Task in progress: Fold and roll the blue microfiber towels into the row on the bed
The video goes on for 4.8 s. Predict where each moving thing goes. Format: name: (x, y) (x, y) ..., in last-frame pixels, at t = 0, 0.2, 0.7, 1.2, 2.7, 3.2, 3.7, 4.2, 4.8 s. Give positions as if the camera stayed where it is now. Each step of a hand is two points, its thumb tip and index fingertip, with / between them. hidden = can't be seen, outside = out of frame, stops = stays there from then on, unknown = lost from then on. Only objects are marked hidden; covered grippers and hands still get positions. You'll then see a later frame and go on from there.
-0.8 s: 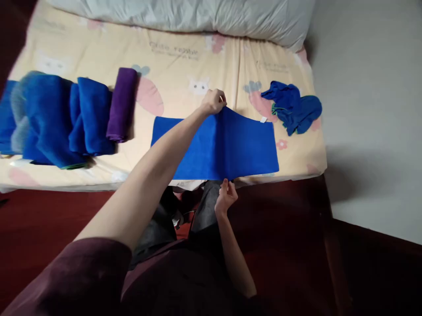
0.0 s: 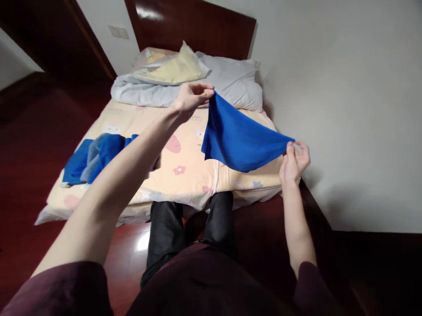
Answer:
blue microfiber towel: (241, 136) (239, 134) (224, 147) (207, 159) (193, 166) (193, 168) (192, 175) stops
left hand: (220, 92)/(212, 90) (207, 94)/(198, 79) (181, 99)/(181, 90) (149, 133)/(147, 122) (171, 190)/(166, 187) (169, 190)/(164, 187) (167, 202)/(160, 200) (171, 179)/(164, 178) (174, 154)/(172, 153)
right hand: (290, 141)/(290, 139) (295, 129)/(292, 124) (282, 130)/(282, 131) (270, 152)/(277, 150) (215, 185)/(218, 185) (217, 187)/(223, 186) (217, 194)/(224, 191) (212, 178)/(219, 177) (204, 151)/(208, 152)

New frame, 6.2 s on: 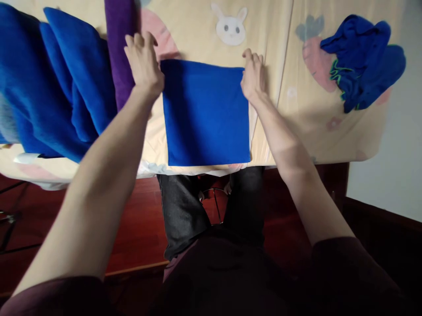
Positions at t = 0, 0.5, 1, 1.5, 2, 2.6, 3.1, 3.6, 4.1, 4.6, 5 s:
blue microfiber towel: (206, 114) (206, 115) (207, 114) (211, 127) (211, 127) (212, 136) (210, 134) (210, 127) stops
left hand: (168, 70)/(157, 48) (199, 90)/(188, 71) (205, 142)/(201, 123) (180, 186)/(172, 170) unknown
right hand: (241, 74)/(240, 58) (213, 91)/(219, 74) (213, 136)/(213, 117) (253, 180)/(254, 166) (246, 166)/(248, 159) (245, 164)/(249, 171) (244, 169)/(246, 161) (245, 156)/(250, 155) (244, 153)/(249, 157) (248, 152)/(249, 157) (249, 151)/(249, 158)

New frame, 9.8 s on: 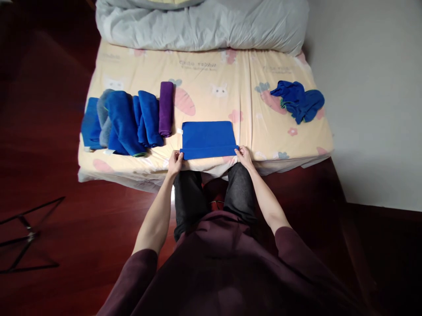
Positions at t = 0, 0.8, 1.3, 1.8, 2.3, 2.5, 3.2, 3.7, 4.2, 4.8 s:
left hand: (184, 152)/(180, 155) (184, 153)/(180, 156) (186, 153)/(180, 153) (186, 154)/(186, 154) (191, 159)/(188, 151) (188, 161)/(188, 152) (184, 153)/(183, 153) (186, 155)/(183, 154) (184, 152)/(182, 155) (183, 152)/(182, 156)
right hand: (234, 148)/(238, 152) (233, 148)/(236, 152) (232, 149)/(236, 152) (234, 151)/(235, 151) (228, 154)/(231, 147) (230, 155)/(232, 145) (234, 148)/(236, 152) stops

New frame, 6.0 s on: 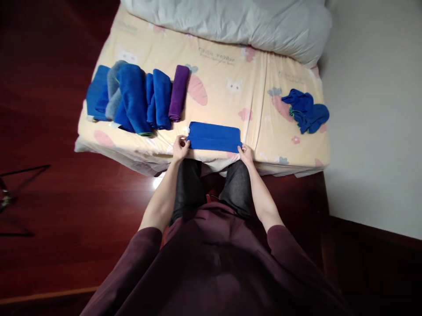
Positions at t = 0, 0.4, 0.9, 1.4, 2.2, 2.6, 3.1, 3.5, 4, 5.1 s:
left hand: (190, 140)/(186, 138) (191, 143)/(191, 141) (192, 144)/(197, 141) (191, 144)/(192, 137) (189, 136)/(187, 137) (187, 134)/(186, 138) (188, 133)/(183, 134) (193, 138)/(193, 130) (204, 142)/(204, 129) (206, 116)/(200, 119)
right hand: (237, 145)/(240, 149) (240, 148)/(237, 143) (239, 149)/(236, 143) (239, 149)/(238, 140) (238, 139)/(241, 145) (239, 138)/(238, 144) (237, 138)/(239, 145) (239, 137)/(240, 131) (220, 138)/(219, 131) (219, 140)/(219, 131)

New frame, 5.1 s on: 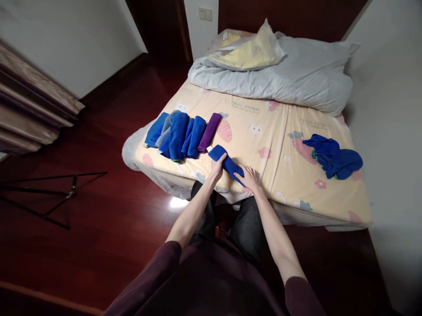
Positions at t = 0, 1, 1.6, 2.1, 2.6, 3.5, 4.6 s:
blue microfiber towel: (229, 166) (195, 145) (195, 145) (195, 145) (195, 145) (193, 141) (206, 144)
left hand: (226, 153)/(221, 154) (202, 145)/(198, 143) (202, 145)/(198, 141) (202, 146)/(197, 143) (203, 147)/(199, 141) (208, 169)/(213, 163) unknown
right hand: (235, 173)/(237, 165) (188, 150)/(198, 141) (187, 151)/(198, 142) (187, 151)/(197, 143) (187, 152)/(198, 143) (202, 176)/(212, 159) unknown

